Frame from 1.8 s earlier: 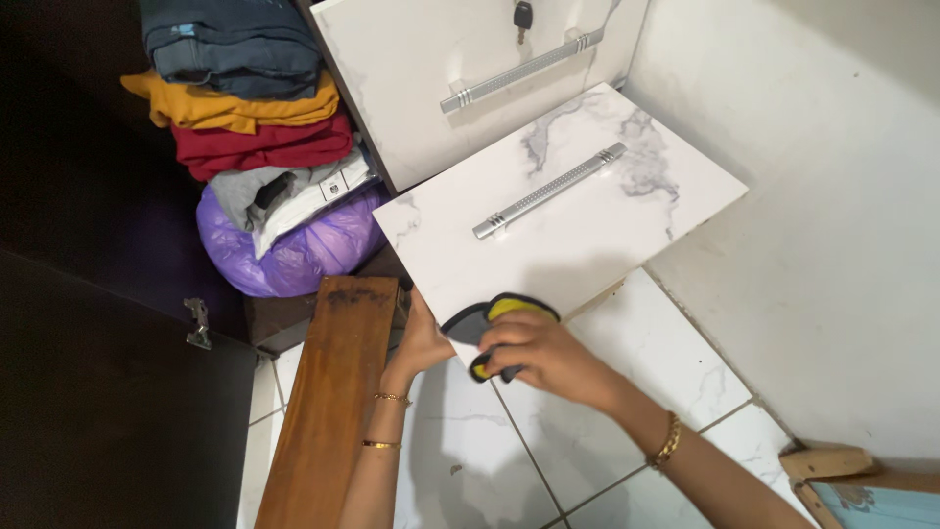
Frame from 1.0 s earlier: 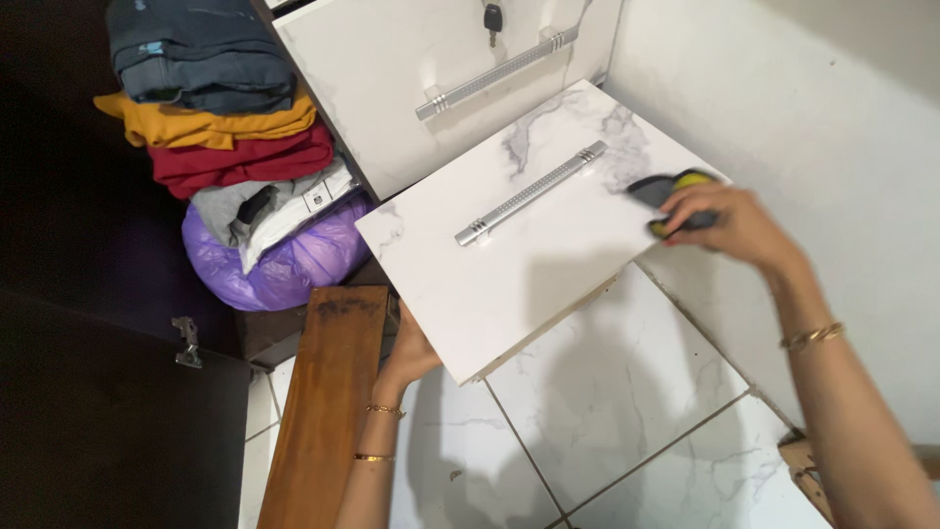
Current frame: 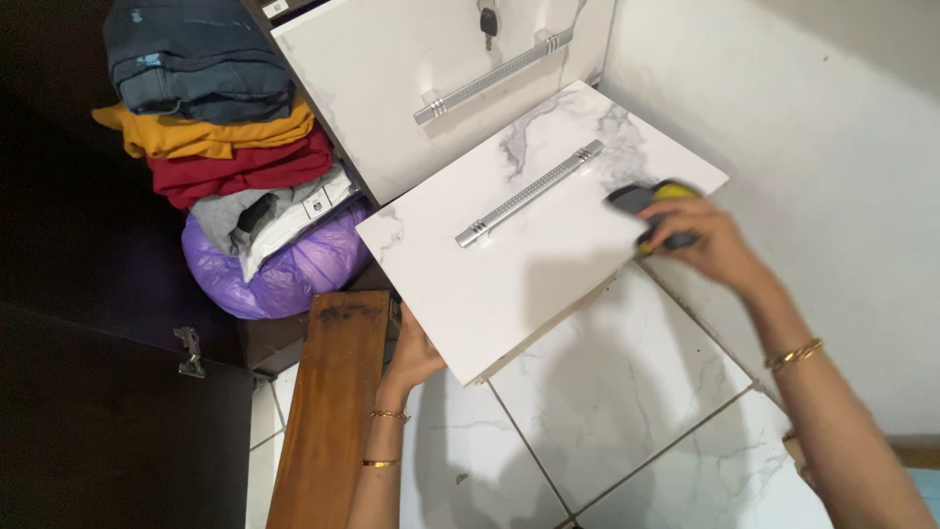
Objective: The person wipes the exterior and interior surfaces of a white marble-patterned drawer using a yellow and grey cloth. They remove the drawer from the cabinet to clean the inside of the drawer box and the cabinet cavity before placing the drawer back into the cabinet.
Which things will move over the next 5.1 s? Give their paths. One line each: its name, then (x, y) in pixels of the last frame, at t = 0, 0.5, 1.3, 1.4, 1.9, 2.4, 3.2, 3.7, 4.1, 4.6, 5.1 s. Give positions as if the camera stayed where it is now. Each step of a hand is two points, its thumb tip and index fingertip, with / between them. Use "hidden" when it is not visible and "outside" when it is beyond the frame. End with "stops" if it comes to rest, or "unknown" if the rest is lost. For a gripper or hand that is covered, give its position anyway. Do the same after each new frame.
yellow and grey cloth: (655, 206) (713, 180) (595, 323) (583, 307) (543, 228) (574, 264) (570, 212) (571, 254) (573, 267) (566, 231) (573, 253)
right hand: (655, 255)/(654, 243) (712, 207)/(713, 197) (596, 341)/(579, 327) (593, 292)/(580, 277) (643, 100)/(646, 81) (572, 268)/(571, 242) (619, 111)/(640, 79) (529, 266)/(557, 210) (523, 268)/(505, 226) (510, 224)/(498, 187) (511, 257)/(512, 213)

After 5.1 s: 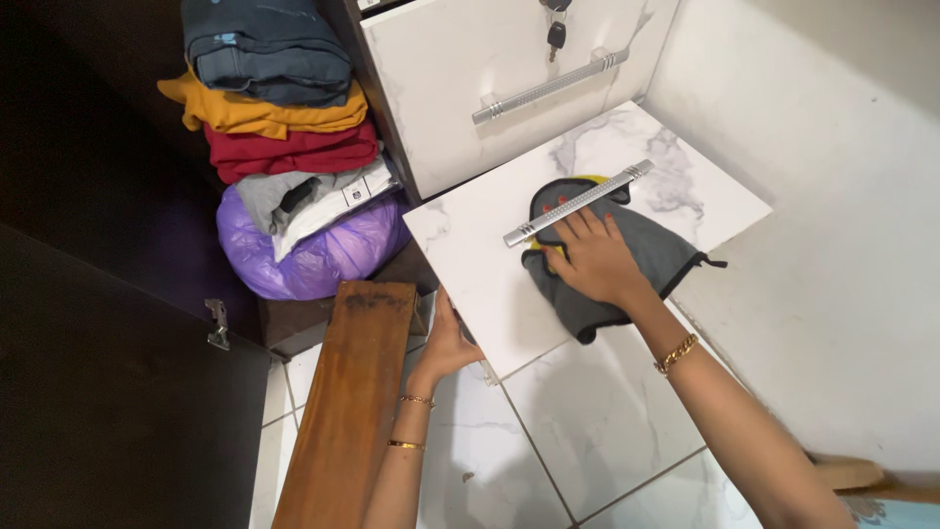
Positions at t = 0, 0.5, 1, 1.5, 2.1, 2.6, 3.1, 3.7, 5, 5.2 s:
yellow and grey cloth: (611, 257) (588, 287) (585, 288) (663, 269) (574, 319) (568, 323) (723, 217) (636, 272) (703, 219) (674, 235)
white marble-patterned drawer with silver handle: (585, 229) (585, 230) (591, 229) (608, 253) (584, 247) stops
left hand: (502, 351)/(451, 271) (496, 353)/(451, 273) (460, 276)/(449, 277) (488, 314)/(452, 295) (444, 270)/(422, 254) (438, 258)/(415, 257) (443, 258)/(422, 255) stops
right hand: (550, 255)/(554, 213) (529, 311)/(534, 263) (533, 317)/(532, 273) (621, 256)/(626, 224) (509, 342)/(528, 301) (532, 345)/(528, 319) (710, 200)/(722, 186) (581, 309)/(591, 276) (667, 205)/(683, 178) (621, 246)/(639, 215)

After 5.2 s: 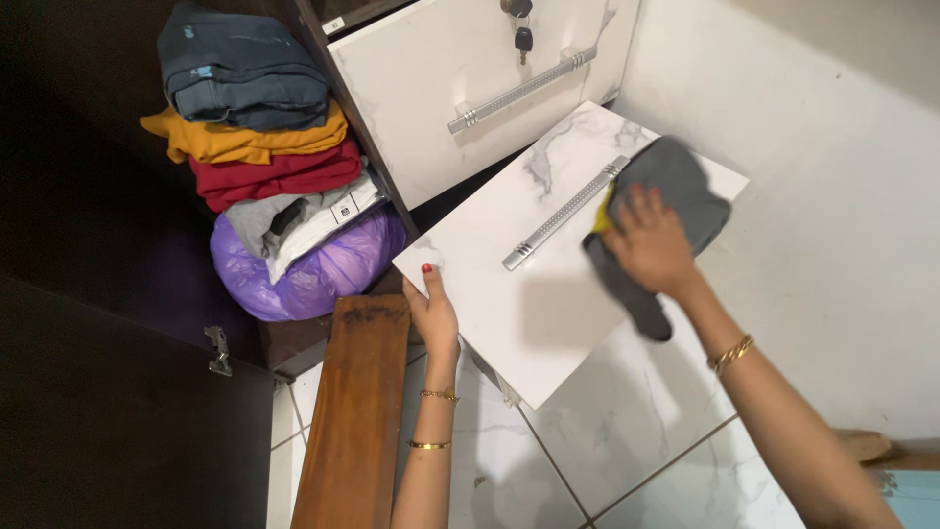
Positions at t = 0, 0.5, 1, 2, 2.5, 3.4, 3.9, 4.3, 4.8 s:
yellow and grey cloth: (656, 220) (611, 271) (613, 249) (574, 285) (566, 298) (656, 217) (672, 208) (651, 221) (610, 242)
right hand: (606, 236)/(620, 205) (571, 277)/(554, 259) (559, 246)/(547, 216) (498, 304)/(526, 265) (504, 338)/(499, 296) (621, 206)/(619, 191) (629, 192)/(652, 163) (578, 218)/(611, 190) (553, 271)/(552, 262)

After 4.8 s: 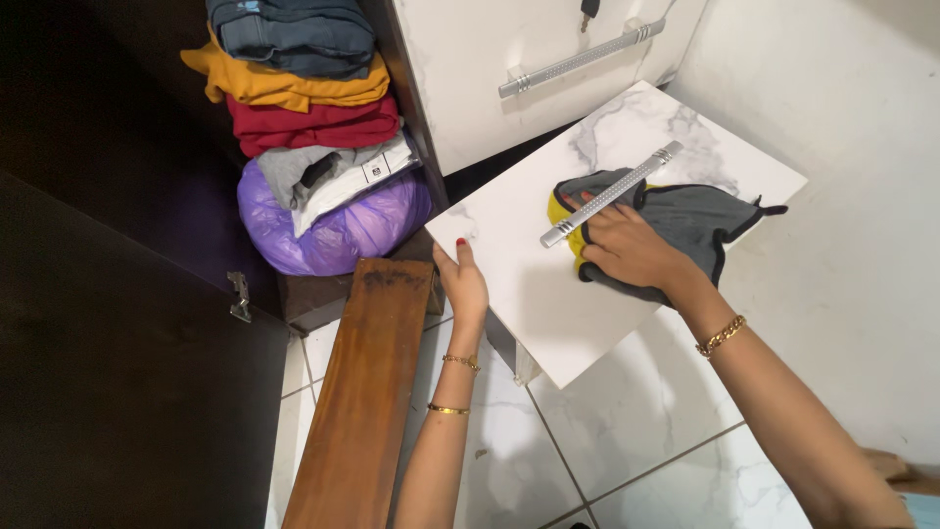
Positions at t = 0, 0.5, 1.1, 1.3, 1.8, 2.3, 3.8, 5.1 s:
yellow and grey cloth: (654, 231) (658, 230) (665, 236) (674, 220) (712, 213) (739, 197) (700, 210) (765, 181)
right hand: (589, 254)/(588, 245) (594, 263)/(589, 240) (611, 264)/(593, 223) (613, 227)/(603, 206) (660, 217)/(660, 191) (712, 197)/(738, 168) (669, 233)/(645, 224) (717, 185)/(707, 159)

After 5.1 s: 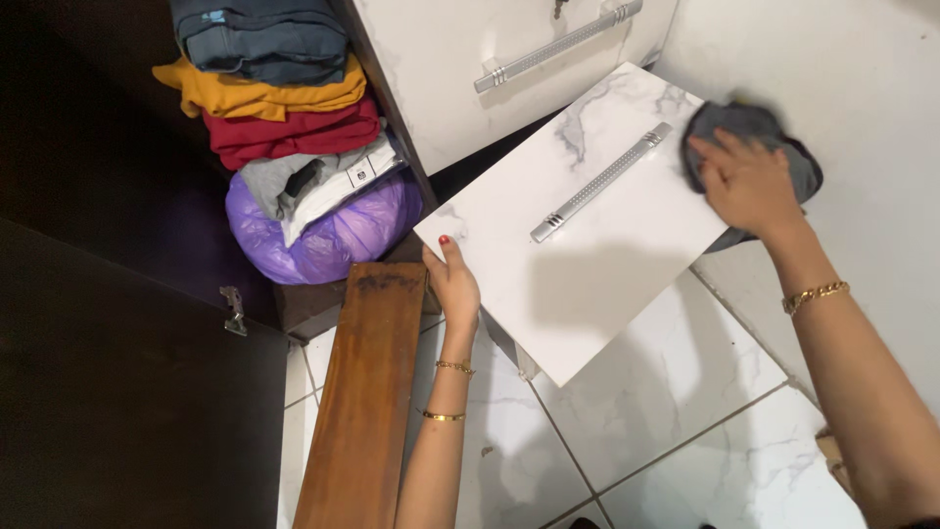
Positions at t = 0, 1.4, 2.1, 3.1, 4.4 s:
yellow and grey cloth: (749, 165) (495, 229) (543, 277) (737, 178) (720, 165)
white marble-patterned drawer with silver handle: (608, 213) (603, 208) (599, 217) (606, 219) (624, 280)
left hand: (445, 238)/(429, 237) (430, 261)/(459, 243) (426, 264)/(455, 247) (435, 256)/(411, 240) (608, 264)/(590, 262)
right hand: (701, 172)/(690, 146) (421, 228)/(413, 204) (485, 308)/(460, 273) (692, 182)/(682, 152) (701, 181)/(684, 151)

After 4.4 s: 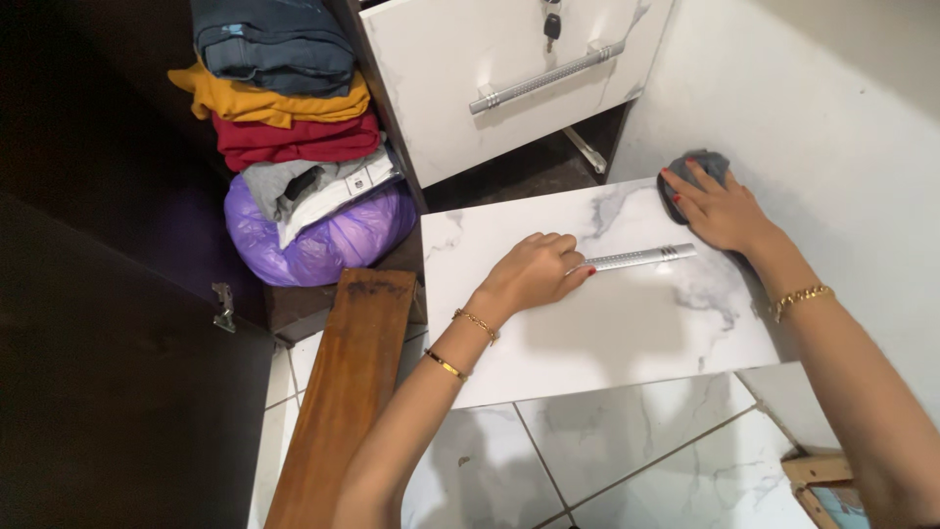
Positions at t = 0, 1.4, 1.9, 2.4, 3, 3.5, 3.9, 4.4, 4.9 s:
yellow and grey cloth: (698, 187) (616, 212) (695, 206) (500, 235) (694, 186) (734, 236) (754, 258) (748, 221) (664, 256)
white marble-patterned drawer with silver handle: (602, 287) (599, 290) (605, 287) (606, 289) (601, 290) (607, 294) (601, 276) (578, 246) (567, 231)
left hand: (588, 271)/(572, 269) (425, 245)/(428, 238) (419, 236)/(430, 241) (413, 236)/(431, 239) (433, 242)/(444, 248) (434, 243)/(446, 252) (428, 246)/(441, 254) (417, 247)/(431, 249) (411, 247)/(426, 245)
right hand: (680, 201)/(665, 173) (571, 230)/(545, 214) (641, 215)/(623, 194) (454, 274)/(425, 255) (643, 199)/(635, 171) (732, 250)/(731, 216) (756, 245)/(752, 222) (755, 205)/(754, 197) (640, 268)/(658, 234)

